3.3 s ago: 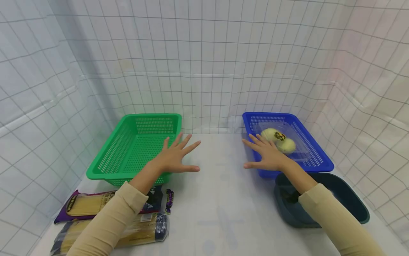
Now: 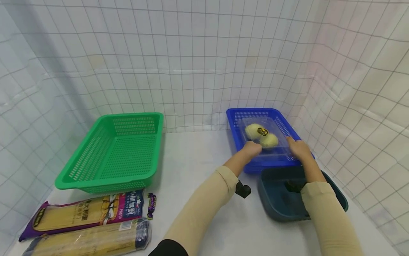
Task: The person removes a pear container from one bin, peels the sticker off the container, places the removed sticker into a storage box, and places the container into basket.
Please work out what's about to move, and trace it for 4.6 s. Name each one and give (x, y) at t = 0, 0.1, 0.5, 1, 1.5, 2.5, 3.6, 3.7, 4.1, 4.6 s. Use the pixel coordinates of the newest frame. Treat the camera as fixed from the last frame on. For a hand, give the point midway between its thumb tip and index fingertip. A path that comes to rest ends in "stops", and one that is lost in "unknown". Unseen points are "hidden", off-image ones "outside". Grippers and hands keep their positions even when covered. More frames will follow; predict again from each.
clear plastic container with two pears: (264, 137) (264, 137) (264, 138) (264, 137) (265, 137) (269, 134) (268, 135) (268, 135) (260, 139) (247, 144)
black and yellow sticker: (263, 132) (263, 132) (263, 130) (262, 128) (264, 128) (268, 123) (268, 123) (268, 123) (259, 126) (246, 131)
right hand: (283, 141) (281, 143) (280, 143) (282, 139) (289, 135) (289, 132) (293, 130) (292, 130) (286, 132) (271, 136)

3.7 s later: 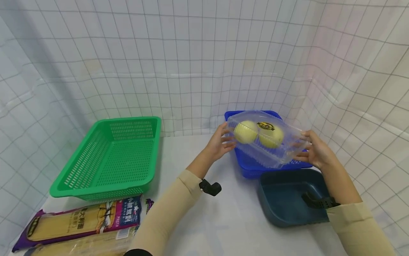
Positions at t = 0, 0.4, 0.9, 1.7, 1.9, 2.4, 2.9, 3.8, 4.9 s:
clear plastic container with two pears: (267, 139) (258, 142) (245, 148) (226, 158) (222, 162) (212, 172) (202, 183) (198, 189) (202, 191)
black and yellow sticker: (266, 126) (258, 129) (245, 135) (225, 146) (222, 150) (212, 161) (202, 172) (198, 180) (202, 184)
left hand: (222, 127) (214, 132) (200, 140) (180, 155) (176, 162) (167, 178) (156, 194) (154, 201) (165, 214)
right hand: (291, 133) (284, 135) (270, 140) (250, 146) (245, 149) (238, 153) (226, 162) (219, 171) unknown

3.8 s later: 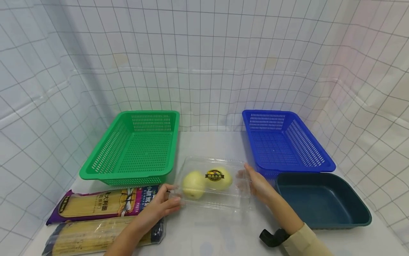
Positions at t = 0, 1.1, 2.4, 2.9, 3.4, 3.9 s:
left hand: (172, 192) (182, 204) (182, 200) stops

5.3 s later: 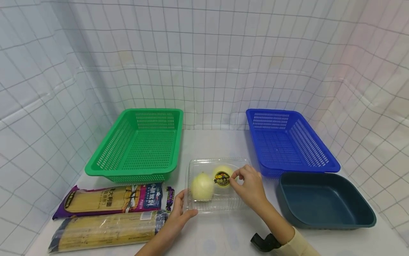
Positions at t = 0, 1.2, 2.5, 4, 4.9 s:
black and yellow sticker: (222, 178) (225, 174) (259, 173) (293, 185) (295, 193)
right hand: (225, 180) (229, 178) (261, 180) (293, 190) unknown

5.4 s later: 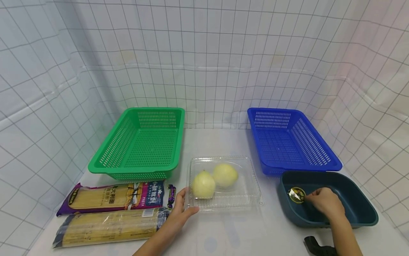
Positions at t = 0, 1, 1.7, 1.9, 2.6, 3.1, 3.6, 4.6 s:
clear plastic container with two pears: (223, 183) (223, 183) (223, 183) (223, 183) (222, 184) (222, 183) (221, 183) (227, 197)
right hand: (301, 199) (290, 187) (252, 173) (251, 173) (247, 176) (247, 177) (249, 178) (251, 183)

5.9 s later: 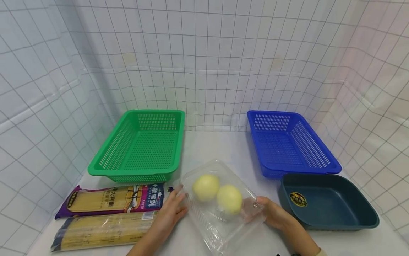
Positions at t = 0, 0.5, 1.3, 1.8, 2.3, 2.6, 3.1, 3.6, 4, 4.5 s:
clear plastic container with two pears: (220, 203) (220, 194) (217, 187) (216, 187) (212, 179) (208, 170) (194, 159) (174, 150) (160, 145) (149, 141)
left hand: (176, 189) (182, 192) (186, 195) (184, 193) (179, 184) (174, 174) (159, 163) (138, 151) (124, 146) (115, 140)
right hand: (242, 201) (239, 197) (234, 198) (231, 199) (229, 192) (225, 186) (212, 174) (193, 163) (180, 156) (168, 148)

